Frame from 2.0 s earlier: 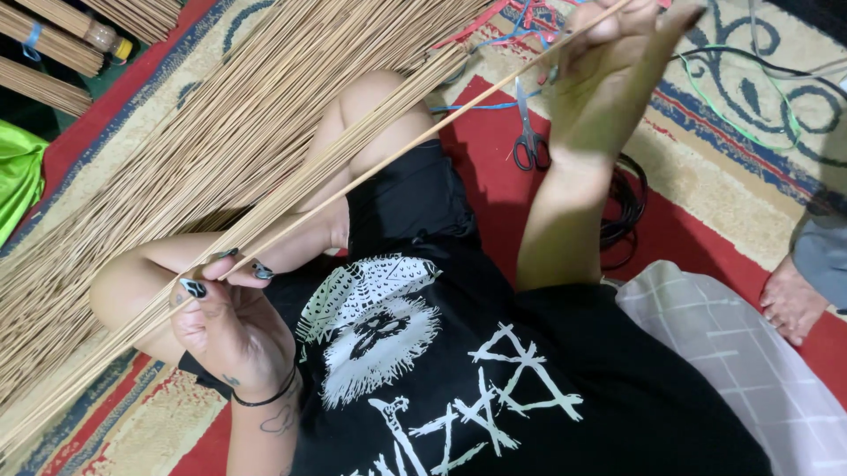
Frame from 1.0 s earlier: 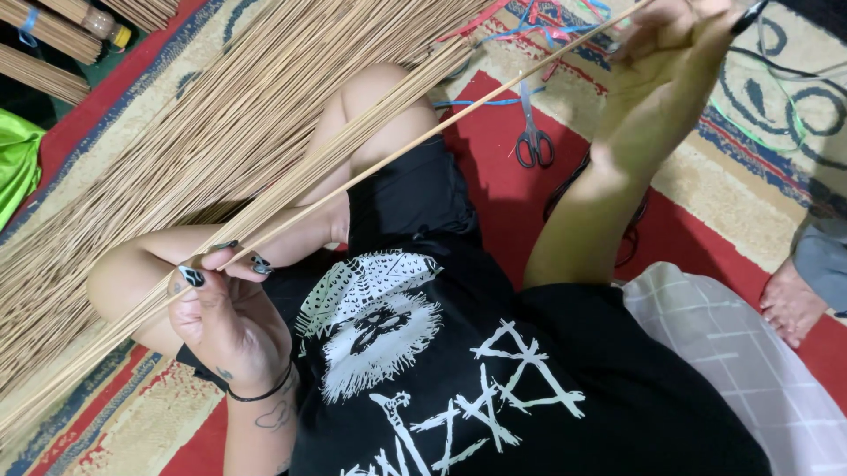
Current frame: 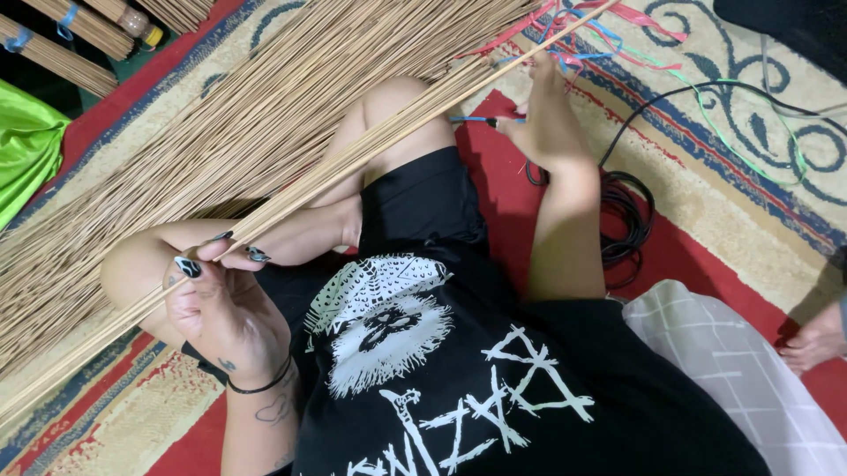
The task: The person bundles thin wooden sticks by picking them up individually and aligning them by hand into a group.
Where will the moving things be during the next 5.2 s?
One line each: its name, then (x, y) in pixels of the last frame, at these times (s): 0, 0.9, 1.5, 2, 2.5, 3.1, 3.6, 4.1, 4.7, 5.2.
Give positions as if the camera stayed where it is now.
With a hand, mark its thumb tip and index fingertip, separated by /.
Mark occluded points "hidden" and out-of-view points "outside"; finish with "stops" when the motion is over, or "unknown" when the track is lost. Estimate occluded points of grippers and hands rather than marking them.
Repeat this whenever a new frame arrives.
thin wooden stick: (304, 201) (181, 294) (171, 303) (171, 281) (229, 240) (163, 262) (232, 256) (283, 232) (314, 225) (308, 231)
left hand: (198, 266)/(220, 248) (299, 231)/(320, 224) (280, 230)/(301, 218) (224, 239)/(254, 227) (196, 260)/(202, 255) (123, 285)/(132, 270) (85, 383)/(90, 372) (108, 368)/(96, 367) (93, 374)/(102, 367) (95, 379)/(101, 377)
right hand: (498, 104)/(525, 49) (380, 197)/(375, 204) (503, 117)/(437, 118) (447, 146)/(419, 165) (441, 123)/(425, 141) (445, 81)/(447, 87) unknown

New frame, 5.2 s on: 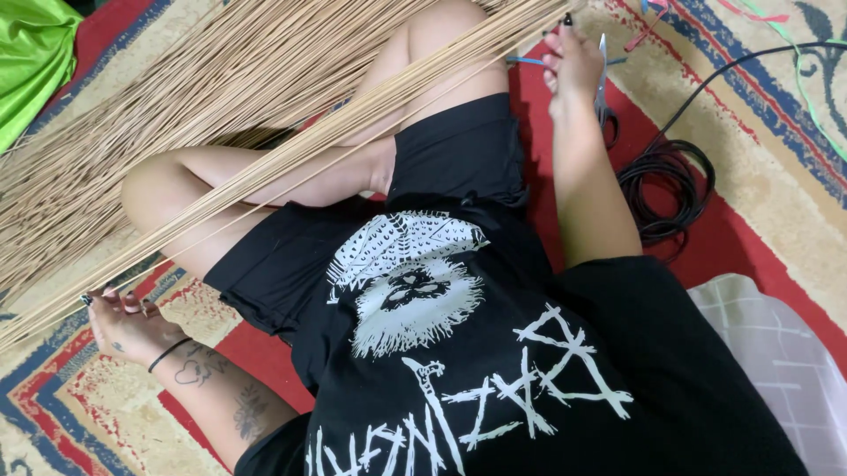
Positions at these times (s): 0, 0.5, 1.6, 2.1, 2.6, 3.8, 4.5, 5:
thin wooden stick: hidden hidden hidden hidden hidden (88, 202) (58, 276) (179, 186)
small bundle of thin wooden sticks: (271, 167) (271, 167) (269, 175) (258, 205) (259, 220) (231, 189) stops
left hand: (97, 300)/(103, 299) (99, 291)/(98, 290) (105, 283)/(48, 322) (314, 185)/(281, 130) (320, 188)/(298, 160) (213, 120)/(199, 86) (162, 201)/(180, 196) (73, 239)/(91, 225)
right hand: (565, 25)/(561, 30) (551, 27)/(568, 2) outside unknown

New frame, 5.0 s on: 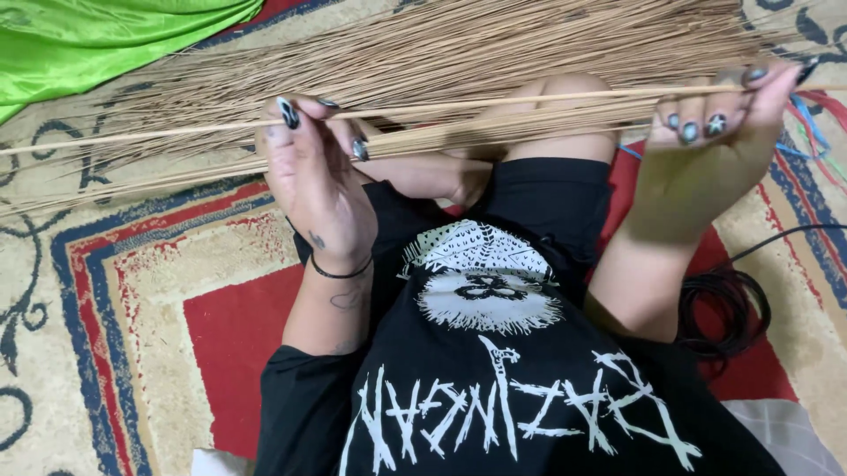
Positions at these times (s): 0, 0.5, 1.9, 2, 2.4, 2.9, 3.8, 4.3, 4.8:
thin wooden stick: (397, 111) (482, 107) (440, 166) (427, 167) (417, 162) (418, 166) (421, 107) (451, 102) (464, 107)
left hand: (315, 114)/(330, 110) (330, 111)/(338, 106) (341, 190)/(354, 183) (349, 186)/(363, 178) (342, 184)/(356, 175) (349, 186)/(365, 176) (344, 123)/(350, 120) (295, 114)/(313, 104) (241, 113)/(245, 118)
right hand: (768, 82)/(738, 102) (614, 100)/(592, 103) (718, 114)/(677, 127) (679, 124)/(644, 135) (735, 112)/(686, 104) (732, 96)/(697, 93) (668, 180)/(663, 171) outside/(826, 97) outside/(787, 116)

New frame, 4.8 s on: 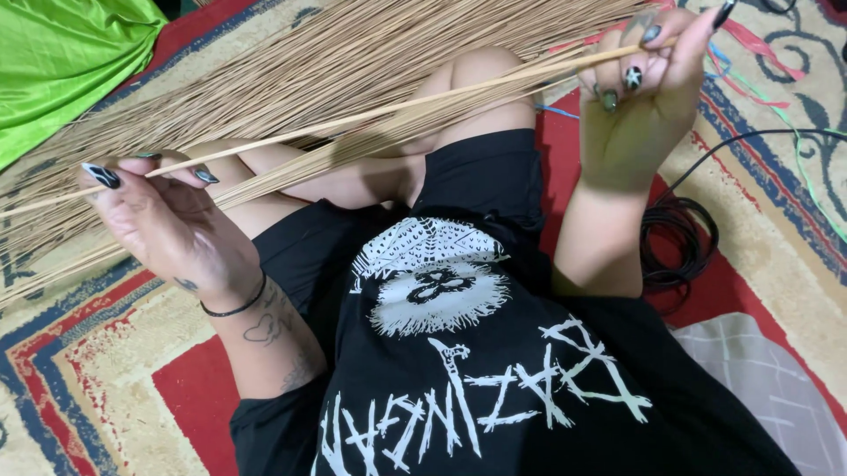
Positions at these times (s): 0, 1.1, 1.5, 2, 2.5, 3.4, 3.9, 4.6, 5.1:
thin wooden stick: (344, 120) (362, 109) (280, 189) (277, 194) (277, 210) (257, 220) (255, 220) (281, 208) (271, 215)
left hand: (124, 180)/(132, 184) (104, 187)/(119, 175) (341, 162)/(352, 146) (321, 172)/(337, 165) (332, 182)/(346, 170) (331, 178)/(348, 165) (339, 177)/(356, 165) (339, 176)/(356, 190) (342, 179)/(368, 188)
right hand: (706, 26)/(647, 55) (637, 28)/(606, 38) (478, 94)/(457, 105) (547, 103)/(514, 95) (529, 104)/(519, 107) (475, 133)/(462, 122) (412, 191)/(413, 192) (519, 123)/(514, 70) (546, 116)/(530, 123)

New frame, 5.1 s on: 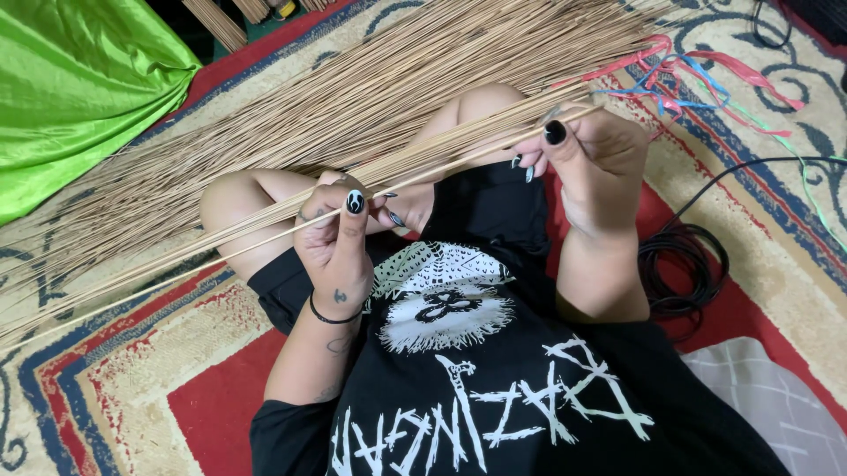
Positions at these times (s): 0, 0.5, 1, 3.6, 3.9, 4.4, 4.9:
thin wooden stick: (291, 230) (274, 236) (284, 240) hidden hidden hidden hidden
left hand: (357, 197)/(380, 205) (341, 193)/(361, 201) (349, 196)/(360, 198) (247, 179)/(266, 177) (247, 178)/(257, 178) (346, 258)/(342, 255) (310, 165)/(322, 175)
right hand: (545, 139)/(531, 146) (523, 148)/(483, 177) (477, 134)/(469, 180) (610, 94)/(590, 116) (610, 88)/(599, 102) (581, 93)/(571, 116) (483, 108)/(484, 115)

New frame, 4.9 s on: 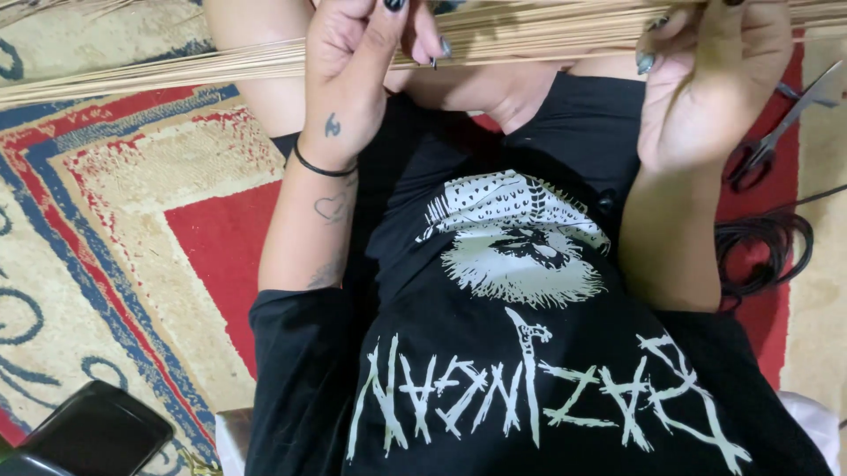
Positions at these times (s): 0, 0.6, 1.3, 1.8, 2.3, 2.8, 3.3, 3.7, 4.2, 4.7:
thin wooden stick: hidden outside outside outside outside outside outside outside (601, 18) outside
left hand: (411, 19)/(421, 38) outside outside outside outside outside outside outside outside outside
right hand: outside/(712, 4) outside outside outside outside outside outside outside outside outside

